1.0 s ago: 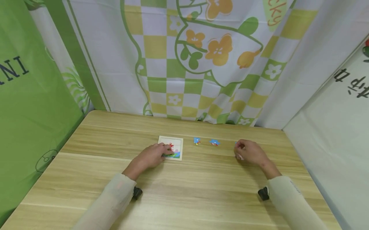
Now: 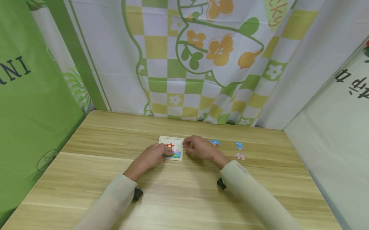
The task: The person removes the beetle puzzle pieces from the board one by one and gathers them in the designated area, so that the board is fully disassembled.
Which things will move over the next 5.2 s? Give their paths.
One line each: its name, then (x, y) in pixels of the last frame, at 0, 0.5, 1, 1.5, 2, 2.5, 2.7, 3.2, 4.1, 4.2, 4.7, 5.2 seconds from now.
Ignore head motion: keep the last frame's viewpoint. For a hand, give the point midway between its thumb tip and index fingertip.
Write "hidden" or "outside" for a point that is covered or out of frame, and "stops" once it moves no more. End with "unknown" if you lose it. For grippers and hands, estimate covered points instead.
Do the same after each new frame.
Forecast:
red and yellow puzzle piece: (170, 147) (170, 147) (170, 147) (170, 147) (170, 147) (170, 147) (172, 146) (185, 149) (215, 153) stops
right hand: (187, 147) (179, 148) (178, 148) (178, 148) (177, 144) (178, 144) (180, 144) (191, 145) (221, 150) stops

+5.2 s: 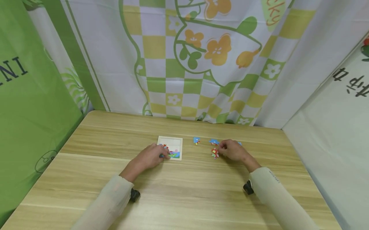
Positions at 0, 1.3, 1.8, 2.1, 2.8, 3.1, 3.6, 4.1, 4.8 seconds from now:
blue and red puzzle piece: (164, 146) (164, 146) (164, 146) (164, 146) (164, 146) (164, 146) (163, 147) (163, 146) (173, 146)
right hand: (221, 150) (216, 147) (192, 148) (181, 148) (172, 149) (172, 149) (171, 146) (170, 146) (181, 144)

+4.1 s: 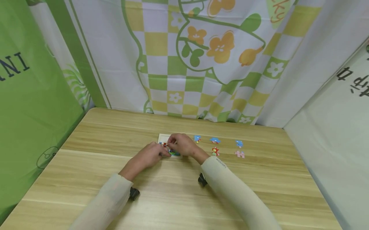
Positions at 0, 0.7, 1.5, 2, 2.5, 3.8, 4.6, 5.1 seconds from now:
blue and red puzzle piece: (164, 144) (174, 144) (194, 148) (198, 150) (198, 149) hidden hidden hidden
right hand: (171, 144) (182, 143) (202, 148) (205, 149) (206, 149) (184, 149) (181, 151) (181, 151)

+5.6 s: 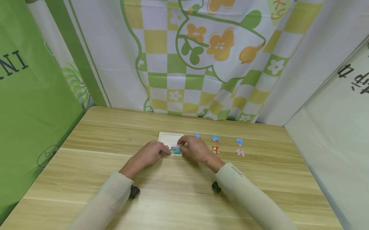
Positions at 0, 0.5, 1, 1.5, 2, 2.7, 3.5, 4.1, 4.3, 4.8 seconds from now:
blue, green and pink puzzle piece: (178, 150) (177, 151) (182, 151) (205, 157) (227, 162) (242, 164) stops
right hand: (182, 146) (181, 146) (187, 147) (210, 152) (231, 156) (244, 158) (243, 158) (242, 157) (237, 154) (201, 146)

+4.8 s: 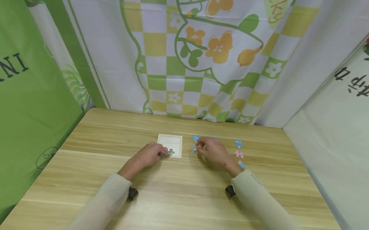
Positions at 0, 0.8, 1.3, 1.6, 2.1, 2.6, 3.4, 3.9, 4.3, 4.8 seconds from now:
green and purple puzzle piece: (171, 152) (171, 152) (170, 152) (171, 152) (169, 152) (169, 152) (168, 152) (174, 152) (189, 154) (207, 158)
right hand: (200, 147) (175, 149) (173, 151) (174, 152) (174, 152) (174, 152) (175, 149) (180, 149) (195, 151) (213, 155)

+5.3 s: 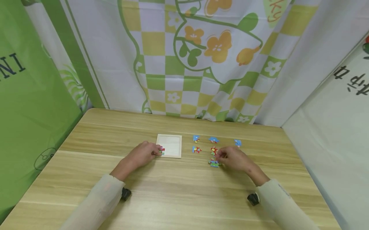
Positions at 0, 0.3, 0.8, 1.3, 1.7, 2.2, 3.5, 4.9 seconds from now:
red, green and blue puzzle piece: (162, 151) (162, 151) (162, 151) (162, 151) (162, 151) (162, 151) (161, 151) (191, 161)
right hand: (219, 159) (219, 159) (219, 158) (199, 154) (178, 152) (168, 151) (167, 151) (197, 157)

